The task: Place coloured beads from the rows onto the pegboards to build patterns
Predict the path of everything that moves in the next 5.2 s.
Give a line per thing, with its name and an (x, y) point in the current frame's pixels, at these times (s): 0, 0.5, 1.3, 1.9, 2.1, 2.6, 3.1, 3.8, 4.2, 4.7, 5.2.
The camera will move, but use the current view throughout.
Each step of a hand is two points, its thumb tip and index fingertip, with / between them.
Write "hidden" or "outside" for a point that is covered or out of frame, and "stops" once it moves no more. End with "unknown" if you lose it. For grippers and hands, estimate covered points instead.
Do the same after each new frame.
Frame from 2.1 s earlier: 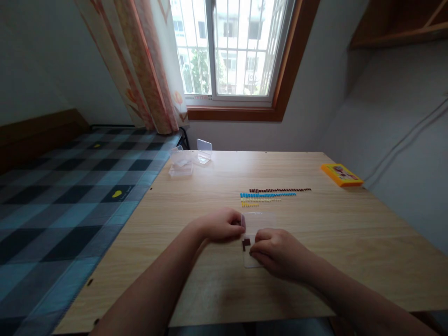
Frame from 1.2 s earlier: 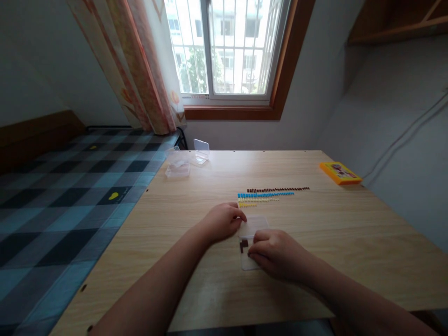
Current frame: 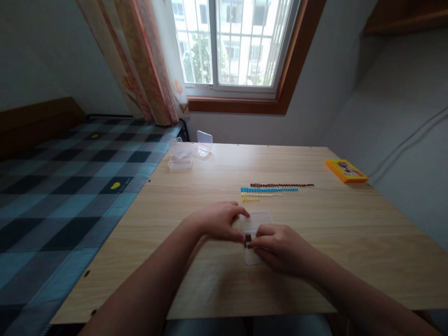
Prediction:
left hand: (245, 242)/(249, 219) (244, 242)/(249, 219) (245, 242)/(249, 218) (244, 242)/(249, 218) (244, 242)/(249, 218) (245, 237)/(250, 224) (255, 262)/(251, 235) (255, 275)/(260, 229) stops
right hand: (257, 249)/(250, 253) (256, 249)/(250, 254) (257, 248)/(247, 248) (257, 248)/(248, 248) (257, 248)/(252, 252) (257, 247)/(259, 254) (256, 249)/(261, 256) (264, 238)/(258, 240) (269, 178)/(266, 179) (258, 183)/(257, 182) (257, 183)/(256, 185)

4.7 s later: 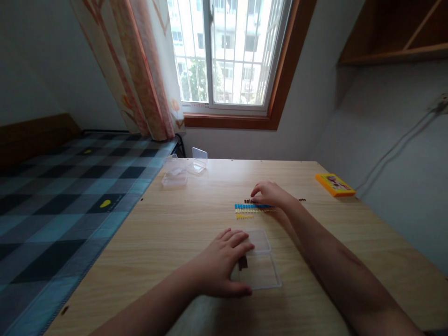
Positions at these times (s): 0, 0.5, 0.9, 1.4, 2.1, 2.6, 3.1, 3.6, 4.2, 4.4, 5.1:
small brown bead: hidden hidden hidden (252, 200) (253, 196) (272, 221) (263, 270) (258, 272) (249, 269) stops
right hand: (253, 199)/(251, 198) (251, 199)/(251, 201) (251, 201)/(253, 203) (253, 201)/(253, 203) (255, 197)/(253, 199) (275, 224)/(269, 225) (266, 272)/(269, 279) (269, 274)/(267, 283) (257, 274)/(253, 278) (257, 275)/(255, 279) (254, 273)/(253, 278)

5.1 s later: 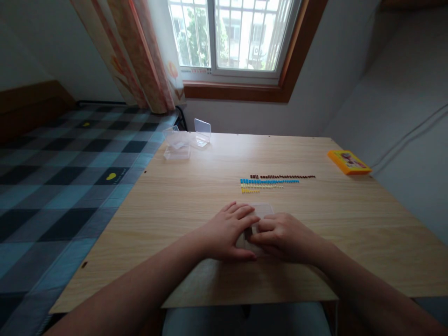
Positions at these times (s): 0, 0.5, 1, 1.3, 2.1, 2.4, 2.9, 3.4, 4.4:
small brown bead: hidden hidden hidden hidden (250, 174) (250, 170) (263, 233) (257, 234) (254, 228)
right hand: (257, 242)/(256, 246) (285, 193)/(278, 191) (283, 185)/(276, 182) (266, 179)/(263, 180) (251, 175)/(249, 174) (251, 170)/(249, 170) (270, 235)/(264, 239) (266, 236)/(261, 242) (262, 233)/(264, 240)

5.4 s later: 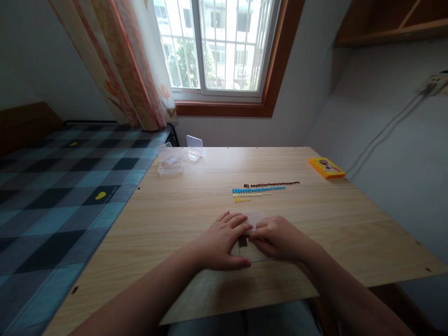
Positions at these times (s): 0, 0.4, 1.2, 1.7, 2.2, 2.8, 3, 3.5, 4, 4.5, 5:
small brown bead: hidden hidden hidden (243, 186) (241, 185) (259, 236) (256, 246) (253, 248) (252, 246) (250, 244) (250, 242)
right hand: (257, 241)/(261, 250) (256, 241)/(260, 250) (254, 181)/(251, 182) (242, 183)/(242, 183) (242, 185)/(241, 183) (260, 233)/(257, 236) (260, 248)/(257, 254) (258, 246)/(256, 254) (261, 247)/(254, 253) (254, 245)/(255, 250) (256, 245)/(253, 250)

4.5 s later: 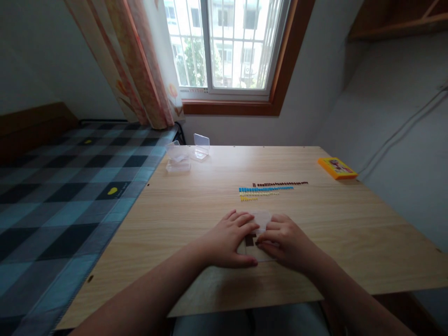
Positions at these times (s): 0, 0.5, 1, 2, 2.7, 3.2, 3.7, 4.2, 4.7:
right hand: (261, 243)/(262, 248) (262, 243)/(260, 249) (264, 243)/(259, 248) (280, 212)/(274, 212) (270, 190)/(270, 196) (276, 181)/(271, 183) (269, 183)/(264, 181) (270, 153)/(272, 152) (273, 161)/(269, 162)

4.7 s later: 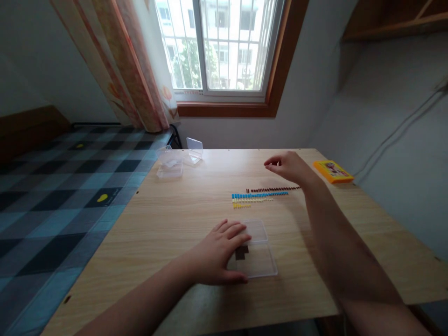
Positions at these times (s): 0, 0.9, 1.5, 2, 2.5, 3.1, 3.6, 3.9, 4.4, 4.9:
small brown bead: hidden hidden hidden (253, 191) (253, 191) (253, 191) (252, 190) (257, 182) (258, 262) (253, 264)
right hand: (267, 167)/(263, 168) (254, 190)/(252, 190) (248, 184)/(251, 186) (255, 180)/(256, 181) (261, 178)/(261, 179) (263, 183)/(259, 183) (254, 192)/(252, 192) (260, 182)/(258, 183) (265, 258)/(269, 272) (260, 260)/(261, 269)

